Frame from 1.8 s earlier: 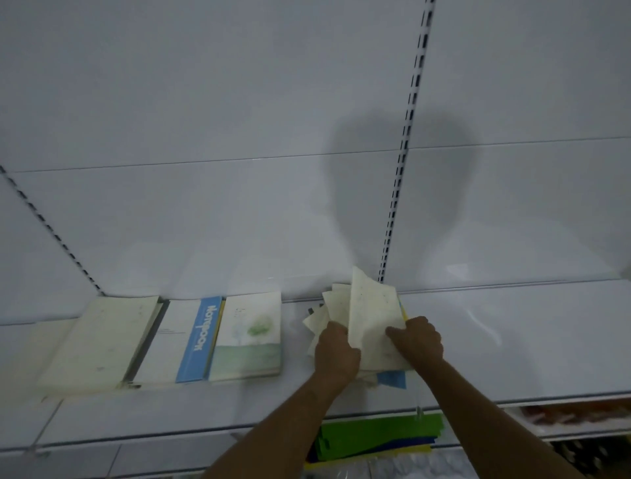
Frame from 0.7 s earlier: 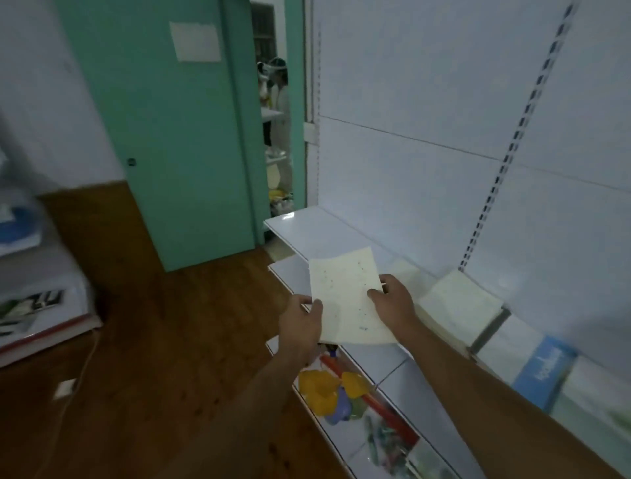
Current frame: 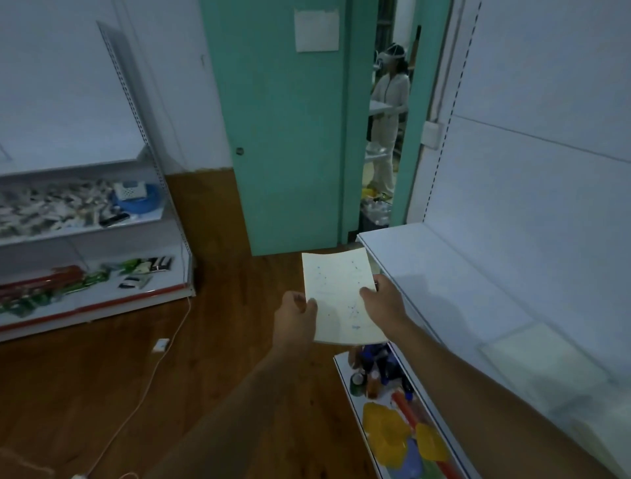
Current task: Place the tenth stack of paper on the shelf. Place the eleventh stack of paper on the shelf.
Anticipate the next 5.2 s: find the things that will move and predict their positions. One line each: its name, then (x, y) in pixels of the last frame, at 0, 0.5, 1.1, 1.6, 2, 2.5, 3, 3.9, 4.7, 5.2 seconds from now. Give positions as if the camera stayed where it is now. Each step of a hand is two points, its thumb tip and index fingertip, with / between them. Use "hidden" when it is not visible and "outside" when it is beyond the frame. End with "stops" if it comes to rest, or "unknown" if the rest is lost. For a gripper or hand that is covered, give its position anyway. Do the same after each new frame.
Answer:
cream speckled notebook: (342, 297) (436, 273) (563, 350) (540, 361) (538, 364) (529, 357) stops
stack of cream speckled notebooks: (606, 435) (606, 435) (606, 435) (606, 435) (606, 435) outside outside outside (627, 419) (602, 398)
left hand: (314, 297)/(305, 294) (411, 257)/(406, 256) (525, 308)/(525, 304) (515, 328)/(513, 321) (509, 336)/(503, 325) (619, 377)/(608, 380) outside/(613, 386) (617, 405)/(609, 399) (606, 391)/(586, 375) (590, 381)/(578, 367)
right hand: (365, 287)/(364, 281) (461, 264)/(462, 267) (585, 345)/(620, 358) (549, 346)/(571, 357) (542, 353)/(563, 365) outside outside outside outside outside

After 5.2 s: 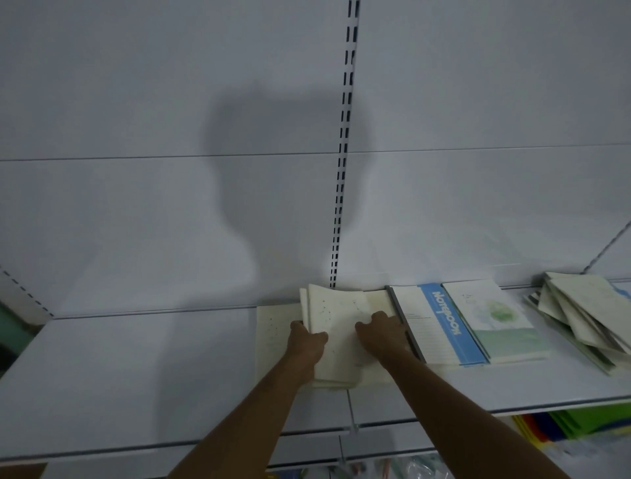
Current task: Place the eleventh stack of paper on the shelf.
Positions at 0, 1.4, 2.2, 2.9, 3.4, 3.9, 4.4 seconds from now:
stack of cream speckled notebooks: (336, 334) (285, 338) stops
left hand: (326, 333)/(311, 328) (266, 340)/(253, 330) (380, 313)/(371, 300) outside outside outside outside
right hand: (360, 322)/(375, 319) (295, 339)/(299, 332) (406, 312)/(416, 305) outside unknown

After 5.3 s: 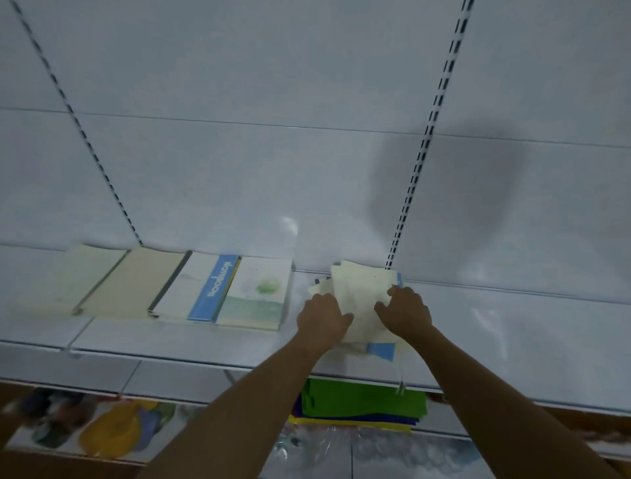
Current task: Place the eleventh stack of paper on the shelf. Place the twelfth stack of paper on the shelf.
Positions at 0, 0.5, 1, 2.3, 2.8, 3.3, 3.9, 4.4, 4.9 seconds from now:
cream speckled notebook: (366, 301) (363, 305) (362, 305) (304, 275) (190, 274) (142, 280) (138, 281) stops
white notebook with blue band: hidden hidden hidden (384, 307) (384, 307) (384, 307) (384, 307) (384, 307) (369, 311)
left hand: (354, 313)/(332, 309) (351, 329)/(331, 316) (351, 333)/(331, 320) (267, 287)/(261, 284) (134, 289)/(129, 286) (86, 288)/(80, 286) (92, 295)/(76, 287) (200, 283)/(195, 283) (361, 325)/(335, 311)
right hand: (376, 301)/(390, 290) (365, 320)/(398, 306) (365, 324)/(403, 301) (316, 281)/(321, 282) (190, 279)/(199, 281) (136, 297)/(142, 295) (130, 296)/(152, 285) (243, 283)/(243, 283) (375, 322)/(408, 321)

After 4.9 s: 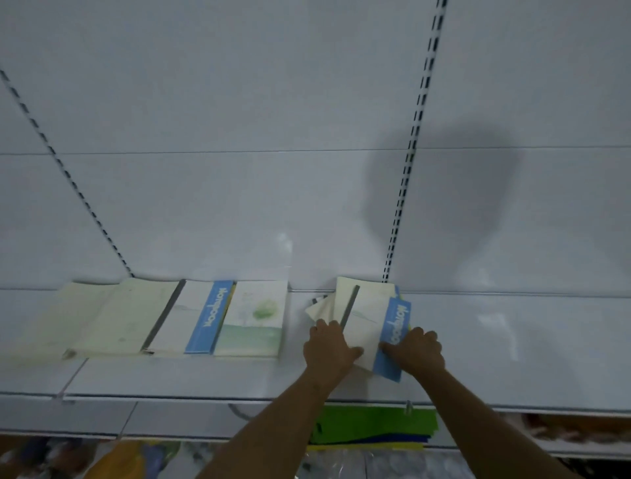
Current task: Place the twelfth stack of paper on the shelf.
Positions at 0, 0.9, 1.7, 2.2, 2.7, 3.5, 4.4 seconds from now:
white notebook with blue band: (372, 326) (275, 295) (199, 316) (189, 314) stops
plain cream notebook: hidden (374, 318) (374, 318) (374, 318) (369, 318) (327, 298) (130, 312)
left hand: (364, 346)/(336, 332) (248, 319)/(221, 298) (171, 331)/(158, 324) (236, 313)/(230, 309) (360, 334)/(334, 322) (303, 319)/(286, 305) (92, 331)/(77, 321)
right hand: (378, 341)/(412, 337) (275, 305)/(293, 286) (200, 320)/(208, 324) (278, 301)/(284, 293) (375, 324)/(404, 320) (341, 301)/(355, 299) (128, 319)/(143, 309)

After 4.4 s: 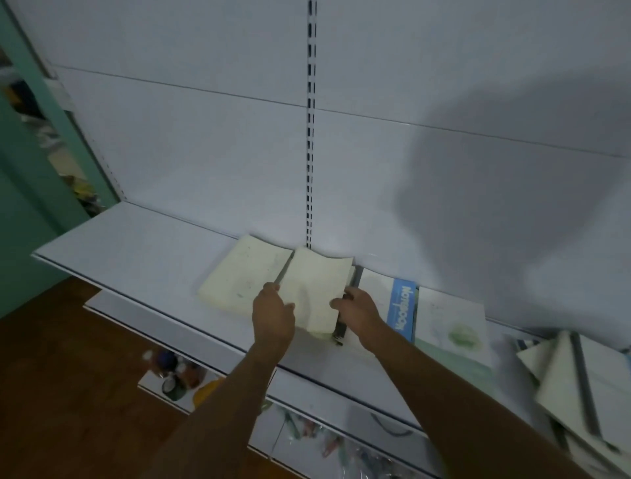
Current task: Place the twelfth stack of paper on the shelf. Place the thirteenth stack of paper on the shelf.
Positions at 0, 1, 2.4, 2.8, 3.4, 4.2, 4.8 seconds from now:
white notebook with blue band: (605, 390) (605, 390) (568, 367) (436, 321) (383, 315) stops
white notebook with yellow band: hidden hidden (627, 403) (627, 403) (627, 403) (598, 394) (621, 404)
left hand: (291, 303)/(276, 287) (448, 322)/(431, 310) (607, 445)/(559, 397) (429, 368)/(406, 337) (366, 337)/(350, 319) (626, 404)/(579, 383) outside/(605, 400)
right hand: (330, 304)/(335, 293) (486, 321)/(478, 314) outside (471, 355)/(484, 344) (402, 347)/(409, 349) outside outside

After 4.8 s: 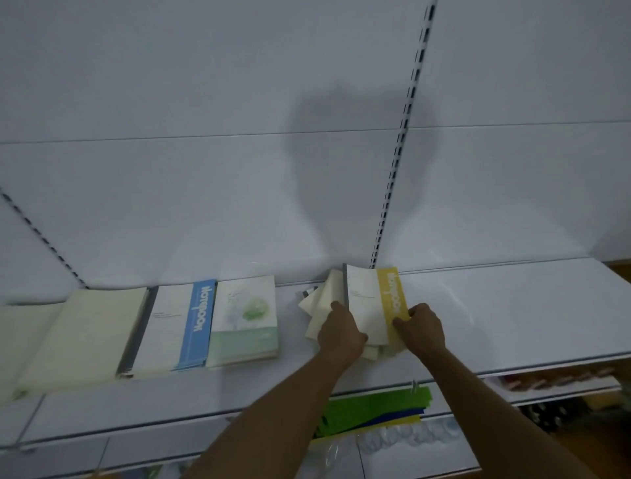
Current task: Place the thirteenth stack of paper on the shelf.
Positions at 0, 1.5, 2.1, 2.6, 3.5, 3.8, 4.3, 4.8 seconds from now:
white notebook with yellow band: (377, 304) (176, 323) stops
plain cream notebook: (329, 301) (329, 301) (349, 310) (355, 295) outside outside outside outside
left hand: (367, 334)/(342, 310) (165, 338)/(155, 330) (327, 318)/(309, 314) (334, 321)/(326, 306) outside outside outside outside
right hand: (395, 320)/(408, 318) (223, 318)/(233, 310) (368, 313)/(387, 316) (374, 294)/(386, 300) outside outside outside outside

